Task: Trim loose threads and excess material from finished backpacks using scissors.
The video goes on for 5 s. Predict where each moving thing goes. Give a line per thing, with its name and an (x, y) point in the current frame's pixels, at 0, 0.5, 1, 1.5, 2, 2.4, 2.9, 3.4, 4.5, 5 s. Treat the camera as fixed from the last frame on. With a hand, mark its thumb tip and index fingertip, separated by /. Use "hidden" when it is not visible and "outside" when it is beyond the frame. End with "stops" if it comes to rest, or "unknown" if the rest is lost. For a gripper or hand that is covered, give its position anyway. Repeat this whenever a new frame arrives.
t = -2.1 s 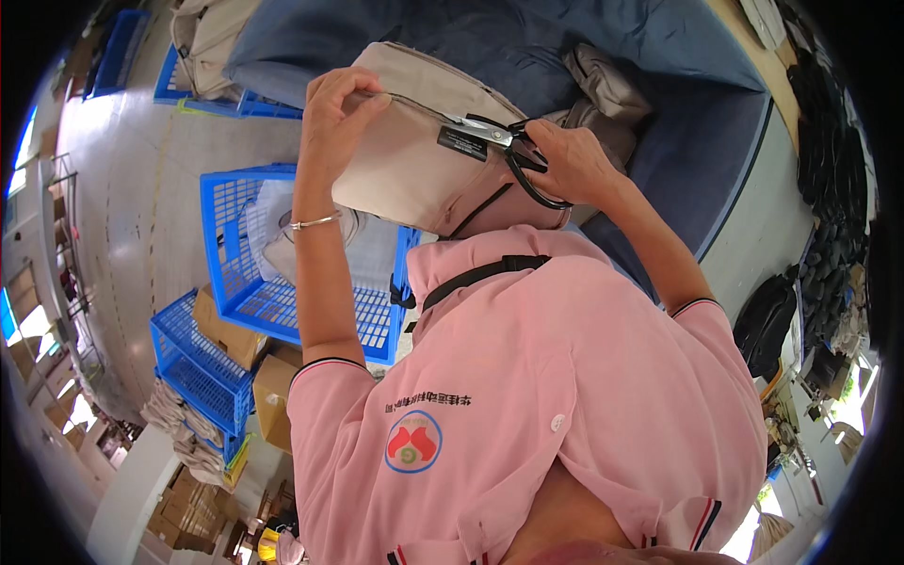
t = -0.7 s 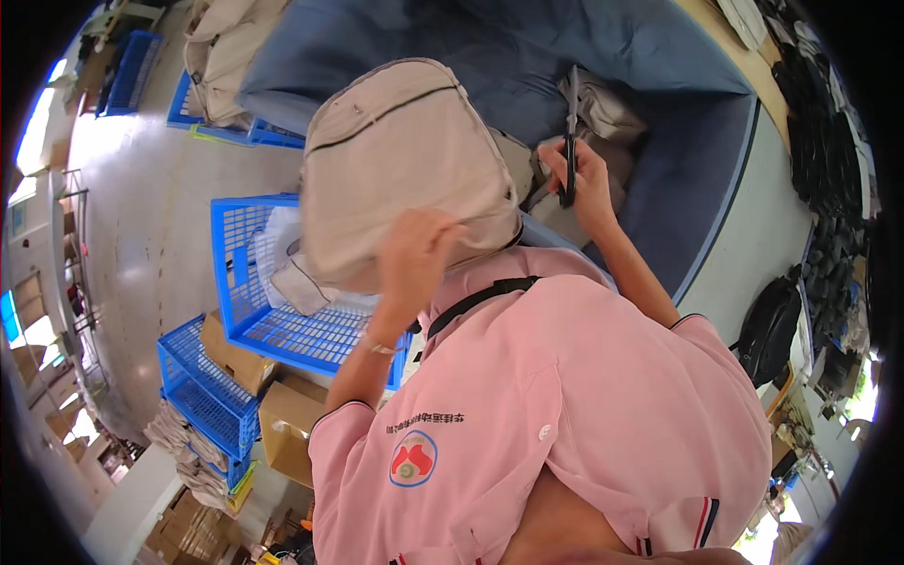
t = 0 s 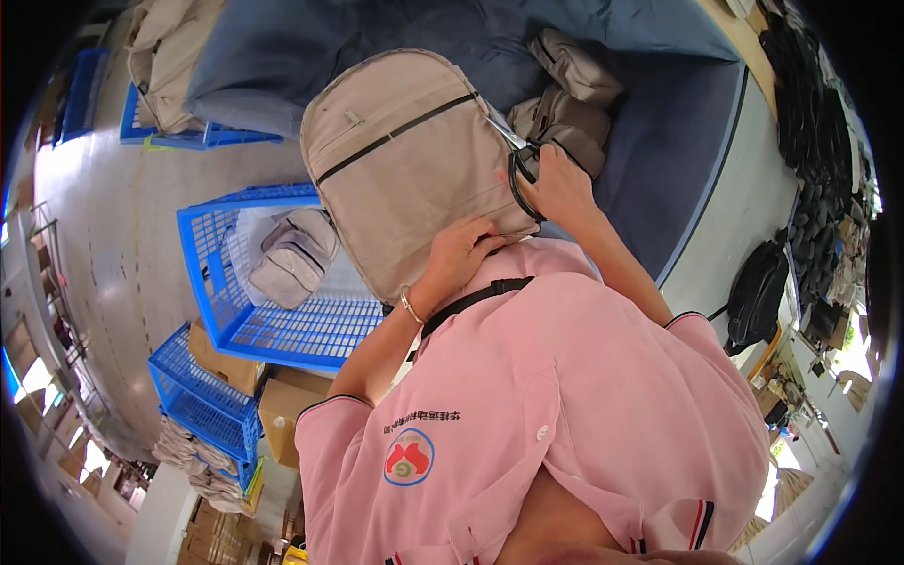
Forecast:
black-handled scissors: (520, 150) (517, 155) (518, 156) (512, 139) (532, 128) (555, 132) (492, 111) (440, 112) (425, 135) (405, 147)
beige backpack: (412, 169) (411, 171) (413, 169) (420, 157) (343, 153) (338, 201) (359, 171) (357, 171) (363, 175) (361, 183)
left hand: (499, 242)/(491, 239) (499, 242)/(491, 238) (490, 245)/(484, 239) (383, 267)/(383, 254) (268, 265)/(267, 254) (221, 211)/(215, 183) (238, 155)/(247, 139) (241, 158)/(249, 142) (250, 171)/(257, 158) (254, 194)/(262, 179)
right hand: (502, 176)/(545, 166) (499, 180)/(544, 176) (501, 178)/(542, 181) (504, 160)/(534, 160) (518, 145)/(516, 161) (528, 158)/(554, 142) (505, 147)/(526, 101) (465, 154)/(470, 93) (443, 175)/(465, 125) (428, 184)/(442, 137)

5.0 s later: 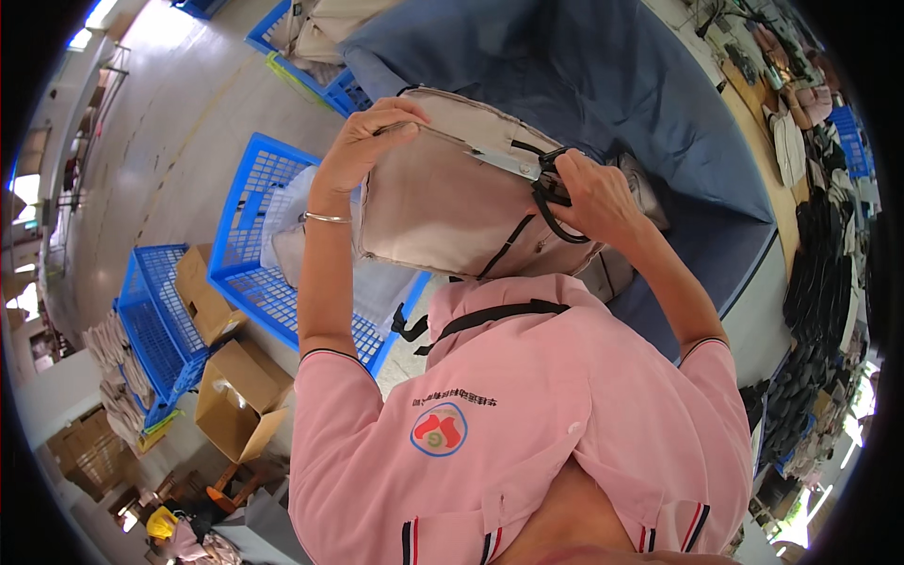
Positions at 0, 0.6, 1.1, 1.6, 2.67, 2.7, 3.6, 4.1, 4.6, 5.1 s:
black-handled scissors: (538, 172) (528, 180) (575, 173) (554, 170) (632, 266) (634, 274) (630, 365) (623, 368) (642, 339) (692, 259)
beige backpack: (463, 191) (462, 205) (456, 215) (467, 216) (354, 206) (416, 258) stops
beige backpack: (605, 274) (605, 274) (605, 274) (605, 274) (605, 274) (605, 274) (605, 274) (605, 269) (709, 226) (747, 263)
left hand: (416, 132)/(425, 127) (396, 161)/(405, 156) (377, 204)/(385, 196) (380, 224)/(387, 215) (228, 284)/(226, 274) (239, 267)/(239, 256) (557, 257)/(552, 255) (548, 273)/(544, 267) (616, 199)/(619, 196) (604, 102)/(615, 96)
right hand: (540, 207)/(568, 178) (530, 214)/(556, 184) (561, 195)/(594, 189) (552, 202)/(578, 172) (619, 266)/(631, 280) (620, 273)/(632, 289) (619, 357)/(626, 367) (607, 356)/(620, 366) (633, 331)/(635, 343) (667, 256)/(676, 254)

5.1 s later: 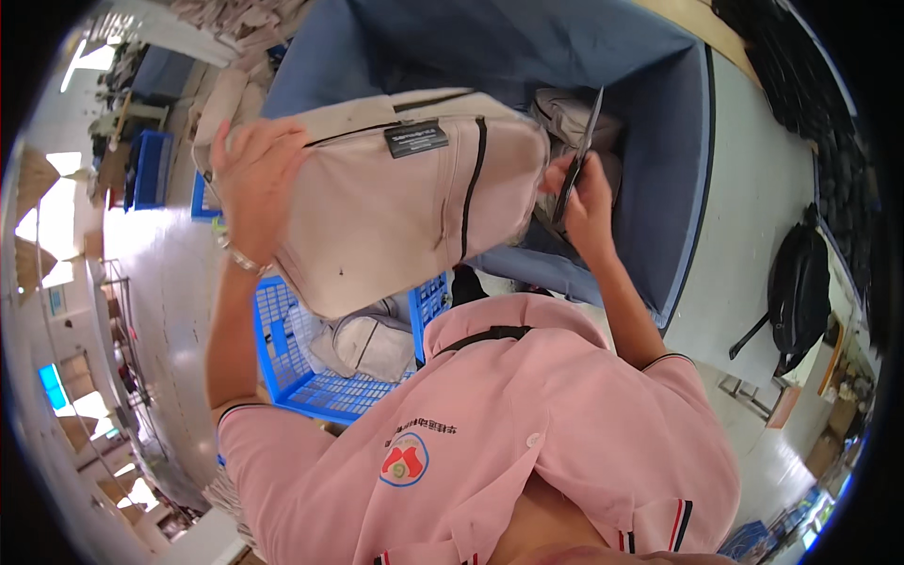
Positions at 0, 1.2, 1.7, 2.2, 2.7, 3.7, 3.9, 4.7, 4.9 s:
black-handled scissors: (579, 158) (439, 165) (449, 193) (461, 196) (499, 190) (490, 167) (494, 208) (480, 204) (482, 203)
beige backpack: (403, 191) (314, 221) (318, 206) (290, 237) (354, 230) (372, 220) stops
left hand: (310, 154)/(308, 142) (319, 185)/(323, 179) (307, 188)/(311, 178) (250, 228)/(262, 222) (449, 263)/(446, 264) (358, 253)/(360, 254) (357, 256)/(363, 258) stops
right hand: (544, 179)/(560, 167) (453, 199)/(471, 162) (468, 205)/(468, 183) (467, 211)/(472, 188) (496, 218)/(506, 211) (471, 188)/(484, 186) (479, 233)/(509, 221) (470, 236)/(505, 212) (472, 235)/(507, 220)

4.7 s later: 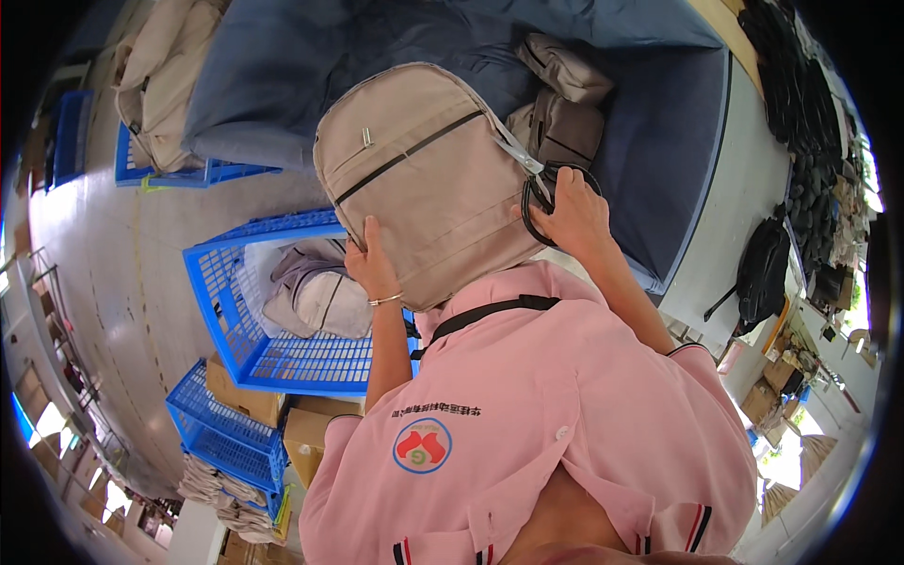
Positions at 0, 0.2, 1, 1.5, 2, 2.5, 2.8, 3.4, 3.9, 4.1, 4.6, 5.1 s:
black-handled scissors: (535, 171) (534, 168) (525, 161) (537, 169) (511, 160) (472, 146) (483, 160) (468, 156) (474, 156) (501, 152) (491, 155) (396, 151)
beige backpack: (427, 184) (430, 184) (428, 184) (393, 181) (343, 240) (407, 191) (405, 190) (402, 187) (400, 184) (395, 188) (341, 259) (297, 306)
left hand: (370, 220)/(369, 223) (373, 219)/(369, 223) (365, 243)/(369, 240) (314, 247)/(312, 244) (303, 249)/(299, 235) (369, 133)/(363, 132) (368, 128)/(365, 127) (368, 128)/(363, 127) (371, 125)/(367, 122) (358, 147)/(351, 146) (299, 308)/(293, 309) (308, 387)/(290, 388)
right hand: (521, 206)/(562, 184) (520, 203)/(559, 191) (524, 192)/(551, 187) (530, 187)/(526, 192) (497, 196)/(514, 154) (467, 176)/(486, 159) (487, 190)/(506, 153) (471, 184)/(497, 152) (476, 181)/(500, 167) (491, 176)/(521, 169) (481, 180)/(496, 176) (401, 176)/(400, 150)

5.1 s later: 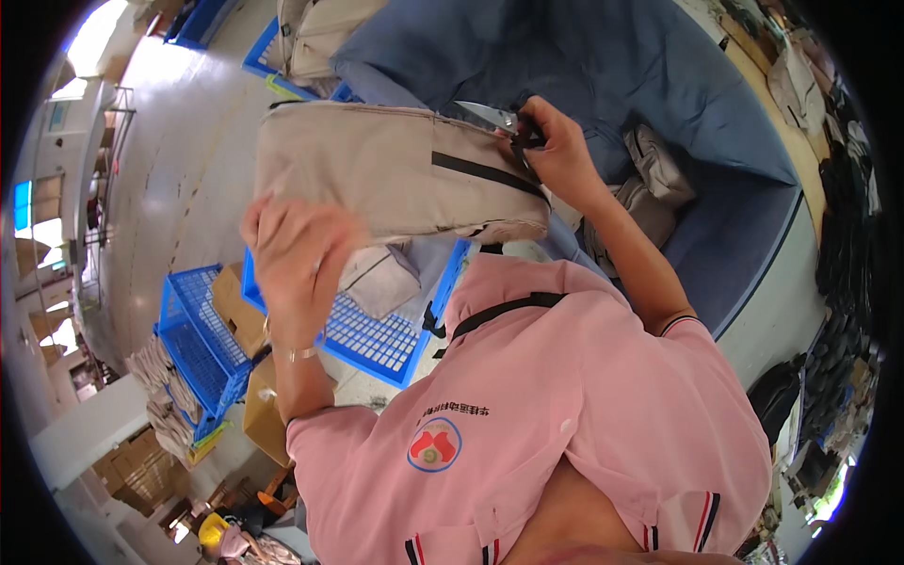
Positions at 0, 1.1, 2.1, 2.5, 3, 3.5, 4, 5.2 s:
black-handled scissors: (514, 127) (606, 185) (618, 228) (609, 227) (606, 223) (619, 227) (631, 203) (664, 306)
beige backpack: (398, 172) (492, 150) (514, 198) (515, 198) (522, 199) (540, 192) (486, 150) (364, 239)
left hand: (358, 246)/(345, 234) (543, 238)/(532, 211) (460, 176)/(461, 182) (461, 178)/(461, 187) (447, 183)/(454, 190) (457, 190)/(460, 189) (404, 195)/(406, 193) (379, 150)/(378, 144)
right hand: (509, 148)/(518, 128) (583, 177)/(587, 180) (599, 234)/(613, 247) (589, 233)/(615, 251) (587, 227)/(607, 254) (604, 227)/(607, 253) (611, 221)/(626, 232) (650, 304)/(665, 319)

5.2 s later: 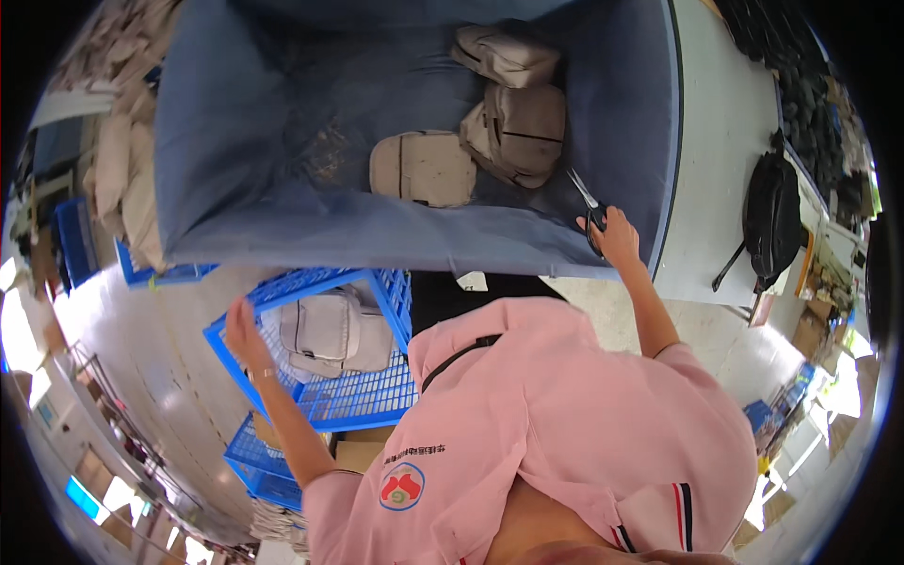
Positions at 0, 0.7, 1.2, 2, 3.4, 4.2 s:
black-handled scissors: (593, 209) (618, 252) (620, 255) (533, 109) (435, 201) (444, 191)
beige backpack: (506, 56) (506, 56) (509, 55) (305, 221) (353, 244) (292, 264)
left hand: (243, 313)/(240, 305) (495, 103)/(494, 111) (501, 67)/(498, 71) (246, 303)/(247, 332) (332, 311)/(342, 316) (266, 350)/(267, 342)
right hand: (576, 219)/(603, 219) (599, 256)/(626, 254) (598, 261)/(623, 255) (513, 138)/(501, 136) (435, 235)/(469, 203) (435, 220)/(454, 219)

